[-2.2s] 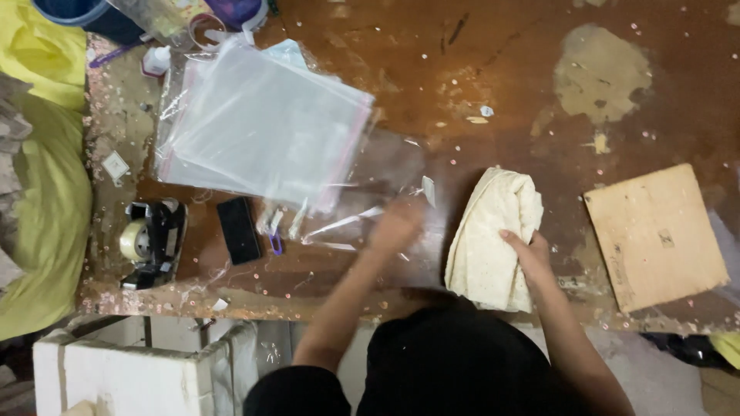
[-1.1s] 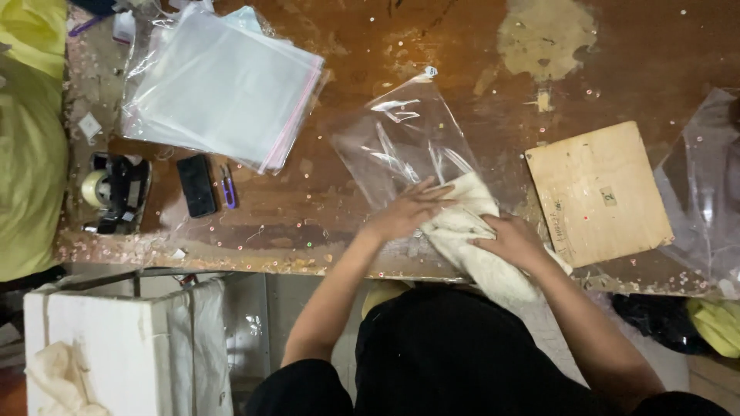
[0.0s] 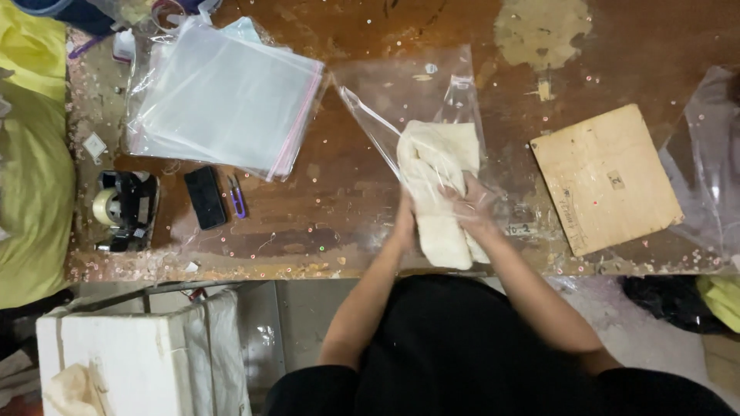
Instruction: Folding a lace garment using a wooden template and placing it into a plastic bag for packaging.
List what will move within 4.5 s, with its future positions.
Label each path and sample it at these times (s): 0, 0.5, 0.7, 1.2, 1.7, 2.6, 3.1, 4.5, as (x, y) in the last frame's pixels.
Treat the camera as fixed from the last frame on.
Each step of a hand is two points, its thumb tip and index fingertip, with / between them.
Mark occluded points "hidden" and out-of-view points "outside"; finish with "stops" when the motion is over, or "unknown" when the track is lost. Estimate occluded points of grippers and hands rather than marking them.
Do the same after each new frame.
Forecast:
folded cream lace garment: (442, 191) (439, 218) (445, 192) (422, 168) (425, 207) (422, 194) (436, 188) (443, 180)
clear plastic bag: (422, 139) (421, 166) (431, 168) (415, 163) (420, 175) (417, 190) (429, 187) (439, 174)
left hand: (411, 180)/(430, 183) (366, 167)/(393, 167) (409, 196)/(385, 185) (484, 231)/(489, 220) (372, 157)/(375, 152) (402, 164)/(388, 143) (405, 181)/(392, 163) (420, 247)/(399, 220)
right hand: (434, 185)/(458, 163) (434, 223)/(443, 204) (433, 198)/(446, 178) (417, 185)/(426, 166) (422, 188)/(431, 179) (397, 199)/(400, 177) (439, 186)/(414, 186) (504, 216)/(519, 204)

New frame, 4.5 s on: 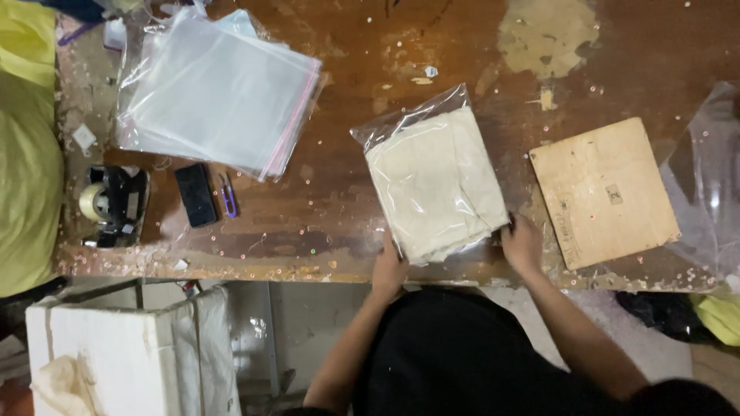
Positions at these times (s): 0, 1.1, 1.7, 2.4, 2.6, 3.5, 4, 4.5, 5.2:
folded cream lace garment: (437, 185) (424, 171) (391, 142) (391, 142) (391, 142) (399, 152) (398, 157) (454, 150) hidden
clear plastic bag: (434, 179) (422, 171) (393, 147) (390, 155) (390, 158) (398, 156) (398, 160) (454, 151) hidden
thin adhesive backing strip: hidden hidden (392, 221) (481, 197) hidden hidden hidden hidden hidden
left hand: (410, 255)/(390, 226) (396, 251)/(376, 220) (370, 232)/(370, 237) (349, 216)/(358, 226) (339, 225)/(333, 213) (355, 231)/(353, 227) (369, 209)/(368, 212) (416, 211)/(417, 203) (401, 176)/(406, 183)
right hand: (498, 224)/(514, 212) (464, 243)/(475, 210) (401, 232)/(397, 222) (528, 198)/(518, 195) (620, 183)/(618, 183) (470, 198)/(469, 197) (452, 222)/(458, 198) (421, 257)/(416, 253) outside

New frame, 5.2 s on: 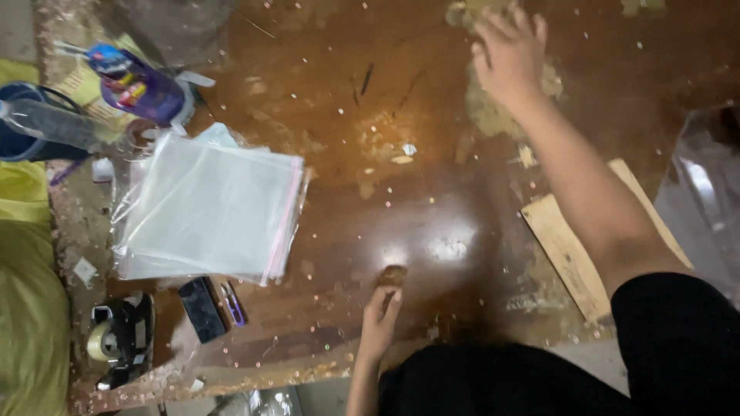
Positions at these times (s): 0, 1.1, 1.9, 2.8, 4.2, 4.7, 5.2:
cream lace long-sleeved garment: hidden outside outside outside outside (409, 143) (406, 87)
left hand: (398, 293)/(405, 295) outside outside outside outside (195, 116)/(184, 133) (178, 345)/(177, 325)
right hand: (476, 53)/(474, 37) outside outside outside unknown

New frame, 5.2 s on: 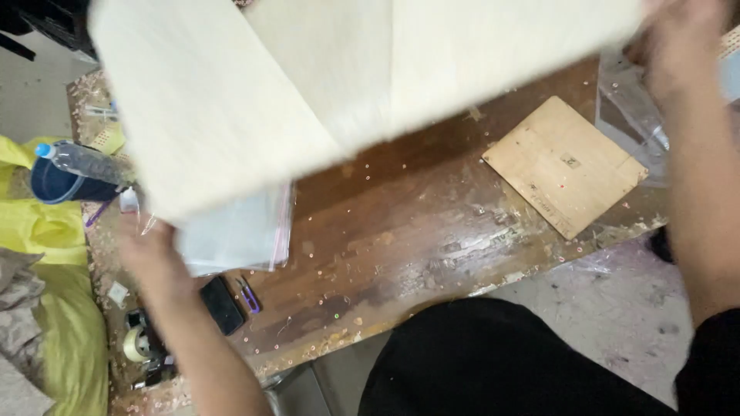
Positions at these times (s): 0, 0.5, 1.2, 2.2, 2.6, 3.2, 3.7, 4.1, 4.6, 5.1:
cream lace long-sleeved garment: (335, 75) (394, 165) (412, 185) (416, 191) (416, 191) (416, 191) (416, 191) (418, 191) (430, 186) (432, 179)
square wooden template board: (564, 166) (564, 166) (564, 166) (597, 156) (495, 138) (370, 116) stops
left hand: (156, 221)/(159, 223) (296, 284)/(300, 282) (322, 282)/(298, 275) (444, 269)/(440, 246) (425, 249)/(424, 230) (347, 170)/(338, 158) (327, 214)/(321, 204) (305, 295)/(292, 296) (371, 263)/(369, 241) (383, 238)/(384, 230)

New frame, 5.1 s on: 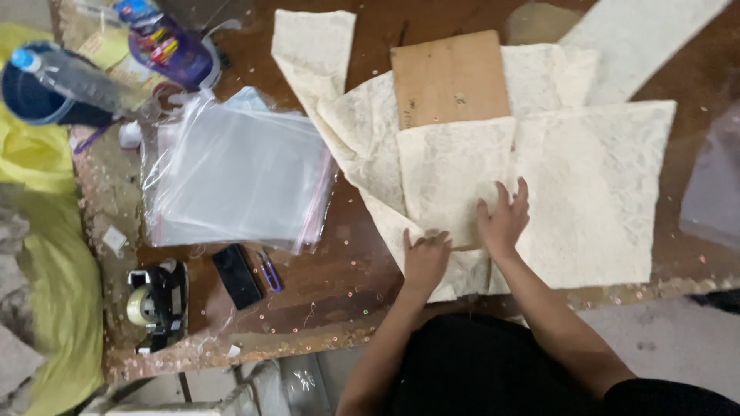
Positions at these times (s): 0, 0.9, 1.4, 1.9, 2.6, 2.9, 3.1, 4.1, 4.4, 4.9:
cream lace long-sleeved garment: (497, 173) (517, 175) (524, 192) (530, 199) (542, 190) (542, 190) (533, 184) (530, 185) (524, 188) (524, 188)
left hand: (450, 246)/(450, 235) (482, 265)/(472, 226) (446, 299)/(439, 268) (444, 306)/(453, 285) (499, 304)/(508, 278) (500, 306)/(507, 278) (496, 306)/(503, 278) (488, 310)/(484, 294) (483, 290)/(485, 267) (528, 263)/(540, 251)
right hand: (476, 202)/(492, 183) (472, 132)/(484, 120) (481, 281)/(489, 268) (521, 284)/(524, 289) (473, 218)/(458, 203) (476, 217)/(453, 201) (484, 176)/(480, 175) (498, 290)/(474, 275) (490, 285)/(486, 265) (618, 239)/(621, 226)

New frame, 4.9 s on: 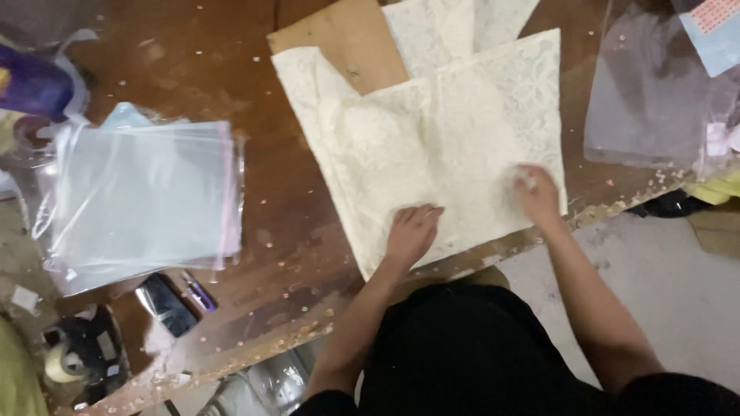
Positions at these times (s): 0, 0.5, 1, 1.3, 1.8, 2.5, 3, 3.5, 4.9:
cream lace long-sleeved garment: (430, 144) (416, 141) (391, 136) (388, 139) (390, 138) (363, 154) (353, 163) (361, 157) (351, 155)
left hand: (434, 222)/(442, 208) (544, 168)/(556, 167) (366, 250)/(368, 242) (359, 255)/(360, 245) (434, 204)/(424, 184) (379, 264)/(381, 270) (378, 280)/(372, 269) (402, 280)/(393, 267) (234, 187)/(236, 180)
right hand: (514, 179)/(516, 165) (533, 62)/(542, 63) (309, 165)/(312, 157) (311, 168)/(314, 160) (464, 96)/(473, 83) (310, 145)/(314, 141) (353, 254)/(343, 235) (458, 250)/(443, 238) (387, 233)/(381, 209)

